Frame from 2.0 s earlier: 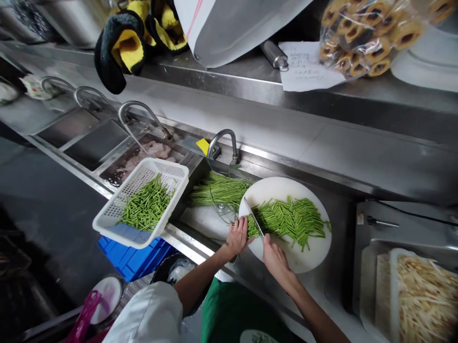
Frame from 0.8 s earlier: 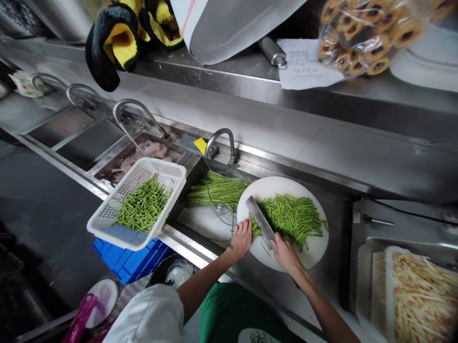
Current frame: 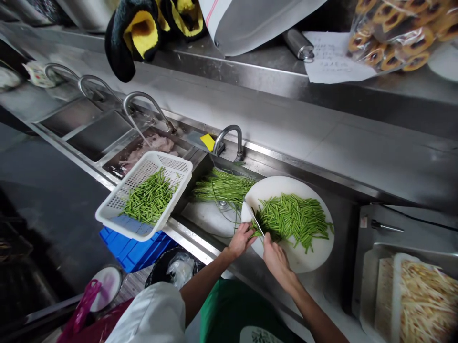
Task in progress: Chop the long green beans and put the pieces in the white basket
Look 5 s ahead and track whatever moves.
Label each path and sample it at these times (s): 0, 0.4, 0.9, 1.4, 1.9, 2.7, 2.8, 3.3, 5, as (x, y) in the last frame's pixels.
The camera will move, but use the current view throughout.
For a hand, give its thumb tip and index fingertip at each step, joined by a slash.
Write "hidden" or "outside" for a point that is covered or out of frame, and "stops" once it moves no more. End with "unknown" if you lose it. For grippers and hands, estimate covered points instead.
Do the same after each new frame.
steel cleaver: (271, 219) (274, 219) (255, 223) (270, 223) (270, 225) (325, 230) (331, 238) (339, 258) hidden
handful of long green beans: (254, 230) (259, 229) (255, 235) (257, 240) (243, 230) (162, 277) hidden hidden hidden
left hand: (256, 236)/(258, 231) (260, 235)/(260, 224) (258, 239)/(259, 236) (268, 247)/(259, 227) (246, 223)/(248, 221) (170, 266)/(168, 267) (209, 241)/(211, 242) unknown

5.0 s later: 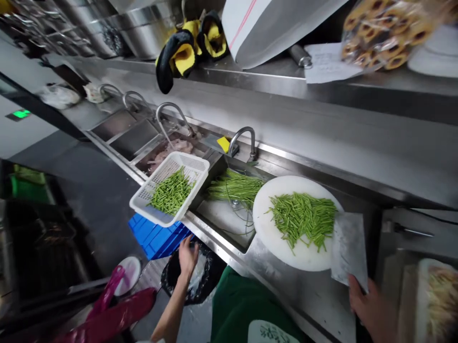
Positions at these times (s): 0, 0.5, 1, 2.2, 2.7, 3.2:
steel cleaver: hidden hidden (366, 274) (362, 282) (364, 246) (360, 255)
pile of chopped green beans: (302, 218) (311, 218) (313, 221) (304, 219) (305, 218) (302, 220)
left hand: (202, 239)/(200, 236) (306, 235)/(304, 202) (296, 211)/(303, 198) (189, 187)/(183, 182) (301, 190)/(296, 184) (326, 210)/(325, 202)

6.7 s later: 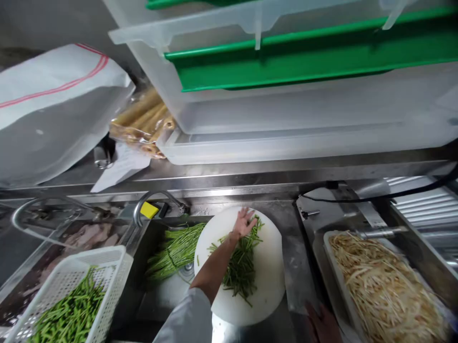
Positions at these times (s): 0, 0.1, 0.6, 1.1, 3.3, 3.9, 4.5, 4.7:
steel cleaver: (300, 276) (297, 270) (280, 253) (263, 264) hidden (283, 288) stops
left hand: (256, 221)/(254, 213) (261, 227)/(261, 219) (253, 297)/(250, 261) (268, 261)/(262, 242) (224, 244)/(225, 238) (215, 268)/(217, 264) (222, 259)/(227, 260) (216, 254)/(220, 252)
right hand: (304, 302)/(312, 320) (301, 293)/(309, 310) (288, 273)/(295, 284) (263, 280)/(265, 281) unknown

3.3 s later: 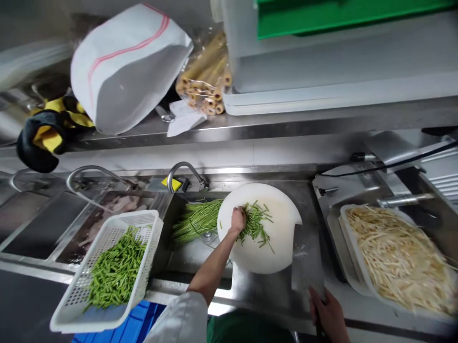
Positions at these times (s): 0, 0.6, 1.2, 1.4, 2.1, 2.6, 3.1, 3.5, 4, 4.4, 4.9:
steel cleaver: hidden (299, 249) (299, 251) (299, 249) (302, 249) (303, 246) (288, 237) (294, 239) (185, 241) (133, 250) (284, 252)
pile of chopped green beans: (254, 223) (254, 223) (254, 223) (254, 223) (256, 223) (262, 232) (275, 229) (287, 227) (190, 227) (117, 269) (117, 269)
left hand: (244, 213)/(244, 209) (237, 232)/(238, 229) (243, 225)/(247, 225) (238, 220)/(241, 219) (250, 211)/(245, 202) (266, 227)/(266, 216) (289, 238)/(283, 220) (299, 236)/(297, 220) (188, 237)/(183, 222) (87, 272)/(92, 267) (198, 224)/(203, 223)

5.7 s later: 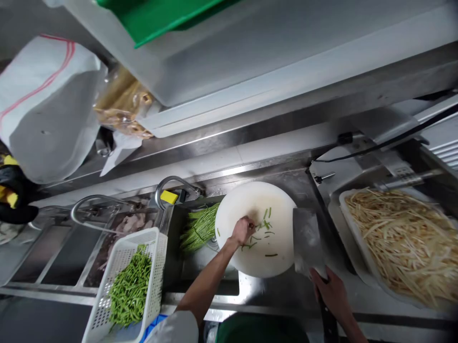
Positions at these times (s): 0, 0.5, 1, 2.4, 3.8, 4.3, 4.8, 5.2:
steel cleaver: (308, 244) (309, 248) (308, 245) (300, 228) (294, 229) (297, 225) (280, 232) (267, 237)
green bean scraps: (260, 232) (260, 232) (260, 232) (260, 232) (260, 232) (260, 232) (254, 235) (248, 236)
left hand: (253, 227)/(256, 228) (272, 213)/(268, 214) (270, 213)/(268, 212) (168, 264)/(166, 270) (267, 258)/(271, 263) (147, 293)/(146, 292) (235, 241)/(227, 230) (242, 240)/(230, 228)
right hand: (310, 268)/(316, 282) (313, 270)/(320, 284) (312, 267)/(319, 281) (290, 258)/(301, 268) (285, 254)/(293, 259) (291, 254)/(300, 259) unknown

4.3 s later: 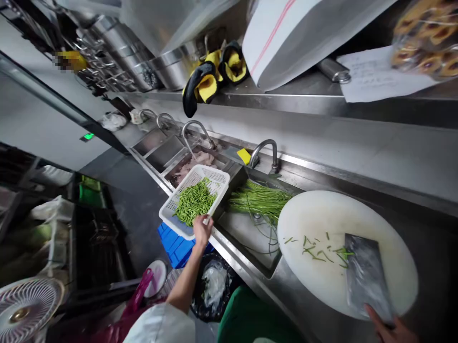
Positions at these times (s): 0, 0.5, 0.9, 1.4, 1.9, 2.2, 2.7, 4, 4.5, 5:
steel cleaver: (367, 277) (339, 266) (319, 257) (231, 268) (206, 284) (204, 280) (201, 276) (352, 254) stops
green bean scraps: (322, 251) (318, 249) (309, 244) (222, 263) (191, 280) (189, 280) (181, 292) hidden hidden hidden
left hand: (214, 219)/(213, 218) (302, 240)/(297, 224) (315, 246)/(304, 226) (212, 259)/(207, 247) (171, 285)/(166, 276) (162, 284)/(165, 275) (146, 295)/(151, 288) (236, 213)/(236, 214) unknown

